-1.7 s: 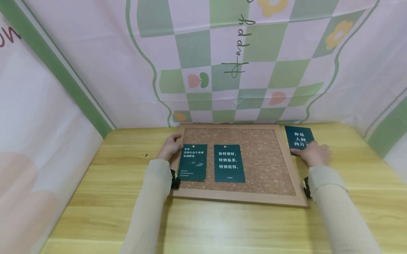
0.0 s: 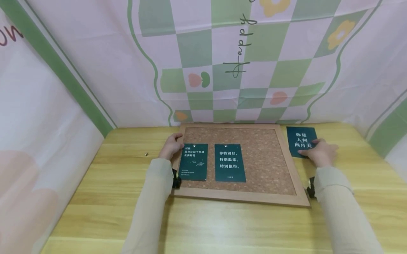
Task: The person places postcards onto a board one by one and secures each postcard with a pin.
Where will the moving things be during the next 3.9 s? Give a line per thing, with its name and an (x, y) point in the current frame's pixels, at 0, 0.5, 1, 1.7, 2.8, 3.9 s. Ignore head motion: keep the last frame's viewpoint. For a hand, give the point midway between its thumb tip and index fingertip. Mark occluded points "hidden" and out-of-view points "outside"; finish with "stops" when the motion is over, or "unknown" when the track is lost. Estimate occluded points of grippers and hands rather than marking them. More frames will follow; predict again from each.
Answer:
dark teal postcard with large white characters: (303, 142) (306, 141) (306, 142) (303, 136) (269, 154) (267, 161)
right hand: (316, 147) (320, 142) (322, 141) (318, 134) (281, 152) (280, 162)

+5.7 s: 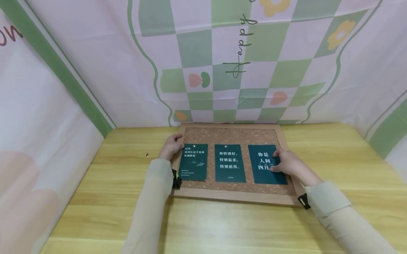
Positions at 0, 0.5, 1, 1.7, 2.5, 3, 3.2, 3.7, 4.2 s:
left hand: (191, 139) (191, 139) (191, 139) (191, 139) (191, 139) (187, 139) (180, 139) (163, 141) (157, 148)

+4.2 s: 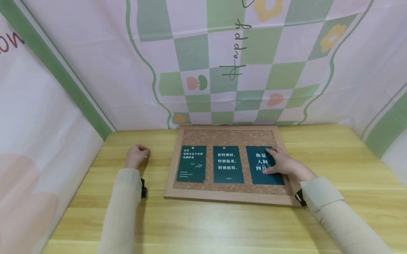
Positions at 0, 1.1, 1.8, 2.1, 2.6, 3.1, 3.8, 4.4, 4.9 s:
small metal pushpin: hidden hidden hidden hidden (147, 154) (149, 151) (157, 145) (167, 143) (173, 139)
left hand: (156, 150) (156, 156) (156, 157) (156, 157) (154, 154) (158, 149) (166, 144) (175, 141) (181, 138)

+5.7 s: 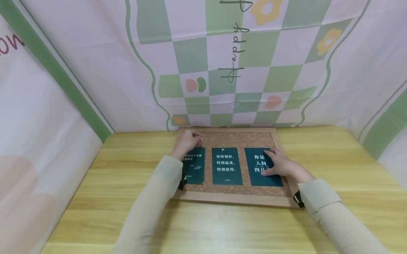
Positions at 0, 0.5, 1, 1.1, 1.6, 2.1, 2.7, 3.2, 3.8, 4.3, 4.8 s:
small metal pushpin: (201, 138) (217, 139) (232, 142) (233, 142) (242, 144) (247, 147) (252, 148) (256, 149) stops
left hand: (210, 136) (226, 138) (240, 142) (243, 142) (250, 143) (256, 146) (260, 148) (265, 148) stops

